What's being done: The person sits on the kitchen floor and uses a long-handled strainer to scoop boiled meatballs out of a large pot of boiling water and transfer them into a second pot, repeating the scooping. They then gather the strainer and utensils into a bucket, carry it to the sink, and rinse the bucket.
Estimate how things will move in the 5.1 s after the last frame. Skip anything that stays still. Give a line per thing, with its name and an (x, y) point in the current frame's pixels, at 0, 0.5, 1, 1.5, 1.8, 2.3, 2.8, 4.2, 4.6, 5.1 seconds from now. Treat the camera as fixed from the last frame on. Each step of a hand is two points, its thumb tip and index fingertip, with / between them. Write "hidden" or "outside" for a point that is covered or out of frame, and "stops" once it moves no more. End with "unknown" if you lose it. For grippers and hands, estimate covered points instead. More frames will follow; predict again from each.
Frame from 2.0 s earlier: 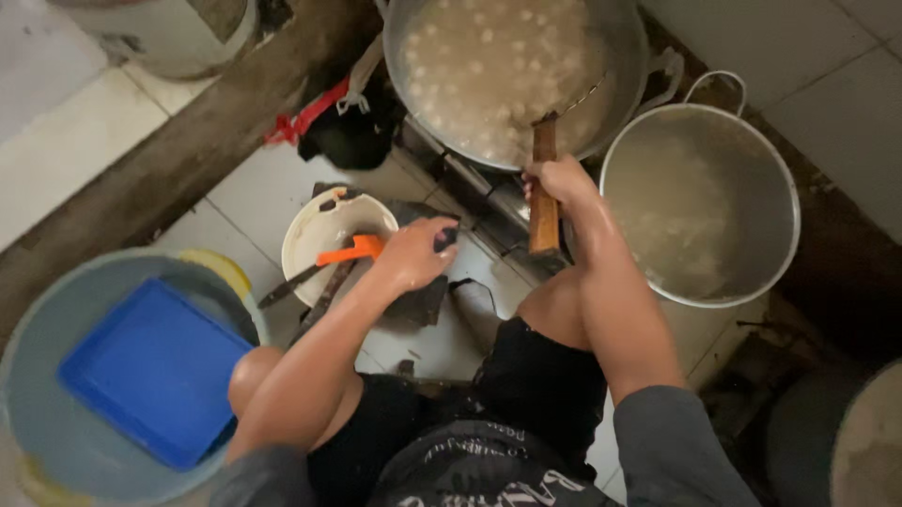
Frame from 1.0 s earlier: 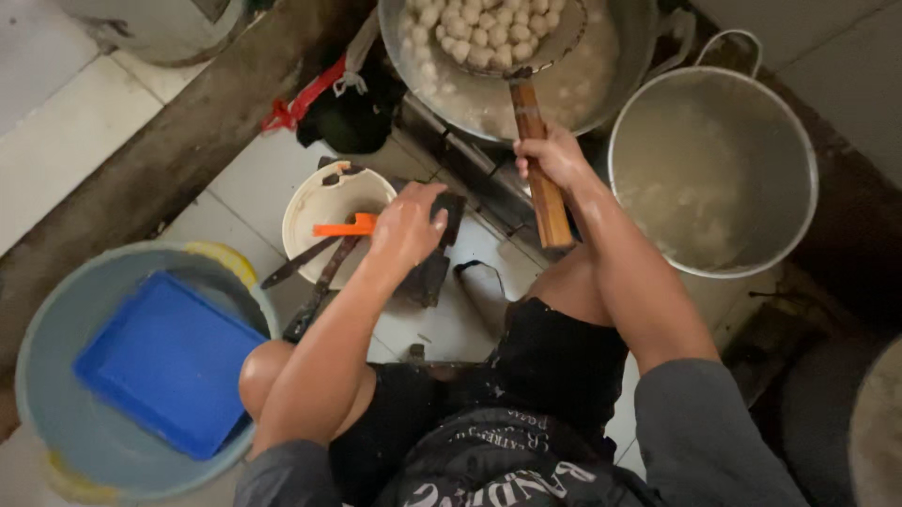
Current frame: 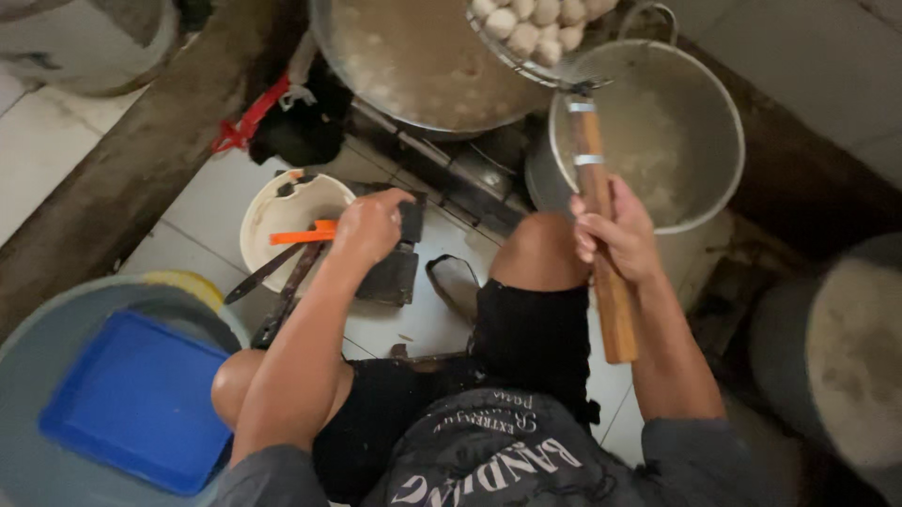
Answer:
wire strainer with wooden handle: (584, 127) (862, 298) (856, 414) (801, 275) (758, 165) (541, 76) (486, 105) (462, 95) (489, 112) (721, 205)
left hand: (396, 210)/(409, 198) (395, 232)/(414, 219) (437, 221)/(462, 208) (368, 239)/(391, 224) (366, 237)/(387, 221) (367, 239)/(386, 220) (379, 242)/(394, 225) (377, 226)/(388, 203) (380, 222)/(390, 199) (379, 241)/(392, 225)
right hand: (583, 218)/(587, 181) (787, 363)/(815, 343) (880, 433)/(869, 437) (811, 356)/(818, 341) (712, 198)/(729, 172) (518, 119)/(544, 70) (460, 151)/(466, 138) (478, 154)/(472, 138) (512, 182)/(501, 152) (678, 305)/(696, 262)

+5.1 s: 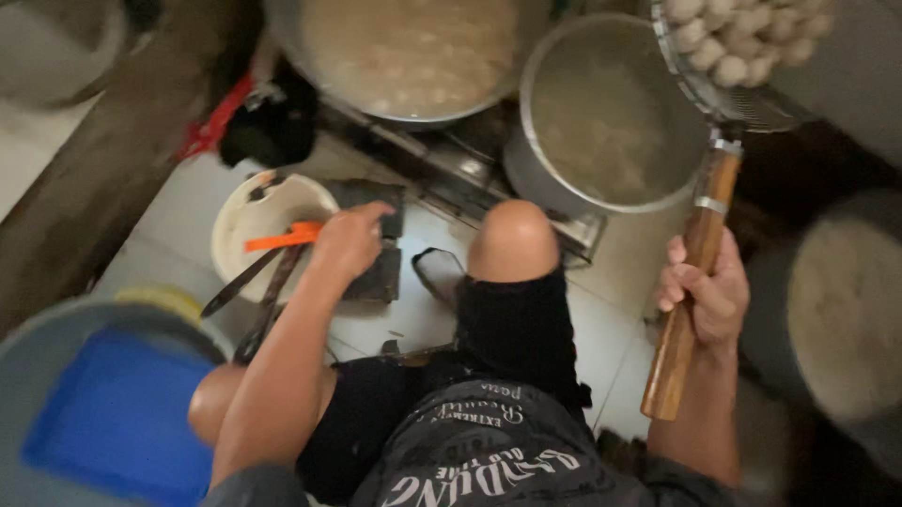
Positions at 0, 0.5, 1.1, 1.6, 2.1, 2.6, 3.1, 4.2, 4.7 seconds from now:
wire strainer with wooden handle: (723, 166) (871, 330) (818, 333) (581, 47) (495, 79) (413, 86) (416, 61) (820, 210) hidden
left hand: (376, 226)/(388, 208) (372, 239)/(389, 225) (378, 237)/(392, 223) (376, 233)/(390, 215) (373, 240)/(387, 222) (379, 240)/(393, 225) (369, 238)/(382, 220) (397, 233)/(389, 211) (387, 156)/(365, 140)
right hand: (682, 269)/(698, 225) (847, 346)/(842, 344) (892, 302)/(888, 290) (571, 90)/(588, 42) (484, 131)/(495, 129) (407, 132)/(413, 136) (425, 120)/(427, 103) (754, 289)/(764, 284) (819, 267)/(839, 261)

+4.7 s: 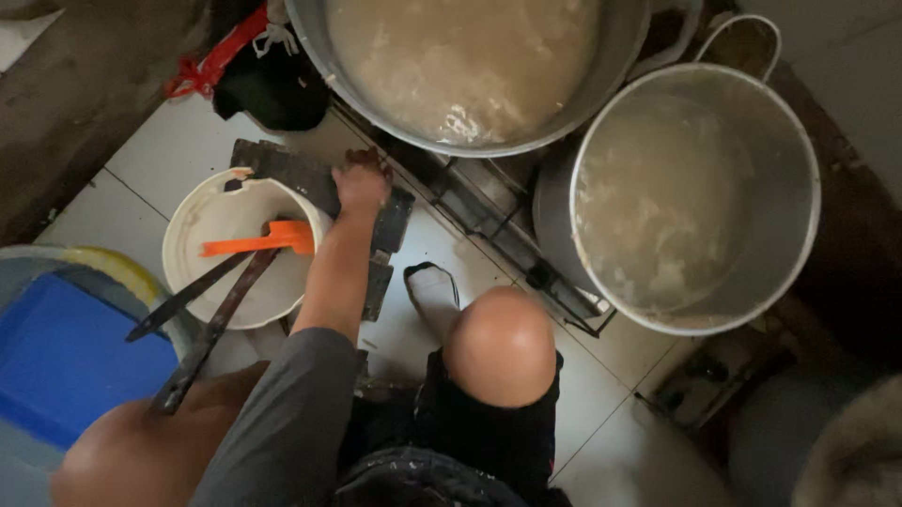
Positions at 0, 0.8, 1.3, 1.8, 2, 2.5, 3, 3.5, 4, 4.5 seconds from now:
wire strainer with wooden handle: hidden hidden (655, 119) (562, 100) (563, 108) (564, 145) (513, 141) (441, 122) (481, 119) (769, 339)
left hand: (394, 163)/(373, 137) (385, 139)/(375, 133) (421, 201)/(408, 190) (420, 283)/(421, 258) (572, 390)/(575, 357) (630, 465)/(634, 429) (443, 340)/(448, 310) (384, 296)/(390, 249) (359, 286)/(365, 247) (375, 304)/(383, 267)
right hand: (847, 469)/(873, 468) (796, 377)/(837, 359) (630, 198)/(659, 159) (544, 162)/(564, 134) (548, 167)/(568, 141) (543, 184)/(558, 163) (491, 195)/(509, 169) (433, 181)/(441, 170) (477, 200)/(483, 172) (688, 443)/(713, 387)

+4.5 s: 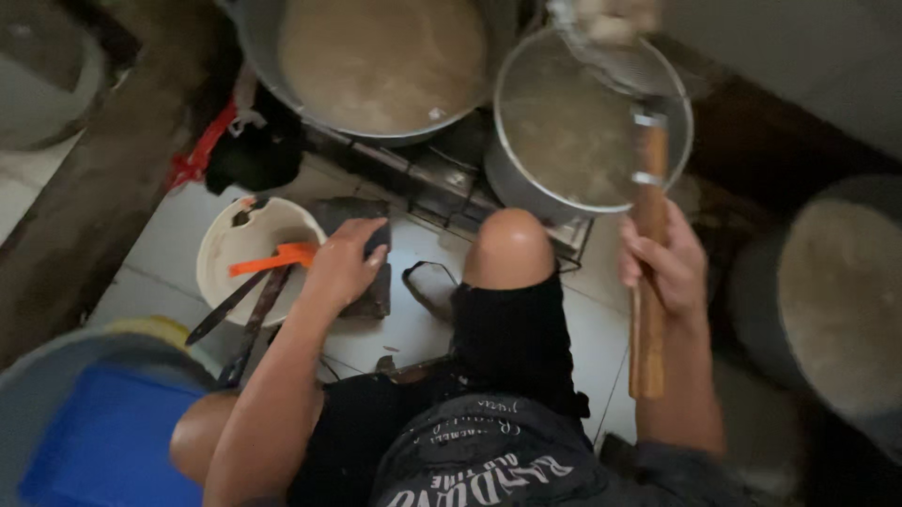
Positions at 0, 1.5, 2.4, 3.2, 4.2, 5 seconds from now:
wire strainer with wooden handle: (650, 141) (508, 52) (436, 85) (387, 97) (784, 214) (872, 281)
left hand: (383, 250)/(381, 221) (361, 233)/(358, 202) (351, 236)/(347, 204) (345, 232)/(341, 201) (376, 229)/(376, 198) (619, 239)/(602, 240)
right hand: (635, 239)/(638, 198) (511, 99)/(510, 54) (435, 119)/(437, 116) (411, 149)/(404, 132) (717, 286)/(741, 260) (777, 327)/(806, 290)

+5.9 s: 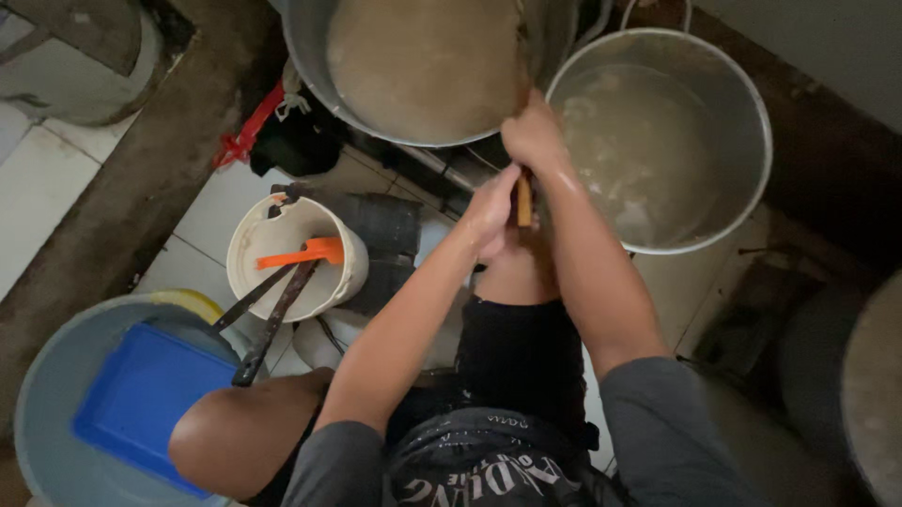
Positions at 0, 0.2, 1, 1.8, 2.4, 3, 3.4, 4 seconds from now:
wire strainer with wooden handle: (523, 77) (506, 108) (393, 91) (775, 209) outside (604, 77) (514, 86) (457, 87)
left hand: (517, 163)/(534, 177) (495, 201)/(505, 216) (369, 233)/(397, 228) (397, 266)/(407, 252) (396, 254)/(397, 235) (380, 246)/(380, 226) (371, 255)/(371, 234) (358, 257)/(355, 234)
right hand: (513, 115)/(522, 81) (485, 169)/(496, 155) (387, 128)/(388, 130) (742, 307)/(746, 287) (852, 414)/outside (591, 156)/(614, 84) (508, 143)/(511, 116) (451, 136)/(458, 118)

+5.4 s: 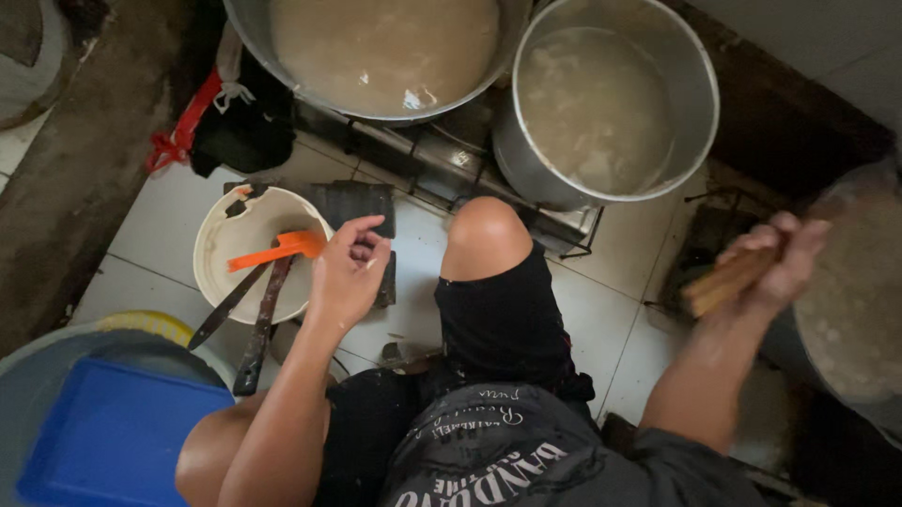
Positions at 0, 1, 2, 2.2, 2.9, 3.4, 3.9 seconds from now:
wire strainer with wooden handle: (803, 237) (495, 52) (390, 60) (403, 59) (809, 200) (553, 31) (404, 78)
left hand: (388, 244)/(381, 219) (374, 243)/(367, 220) (361, 243)/(350, 216) (363, 241)/(352, 215) (387, 249)/(380, 226) (379, 245)/(370, 222) (363, 250)/(354, 223)
right hand: (815, 233)/(785, 237) (505, 127)/(505, 118) (433, 111)/(416, 82) (452, 113)/(430, 89) (801, 222)/(786, 193) (547, 111)/(565, 44) (424, 131)/(418, 111)

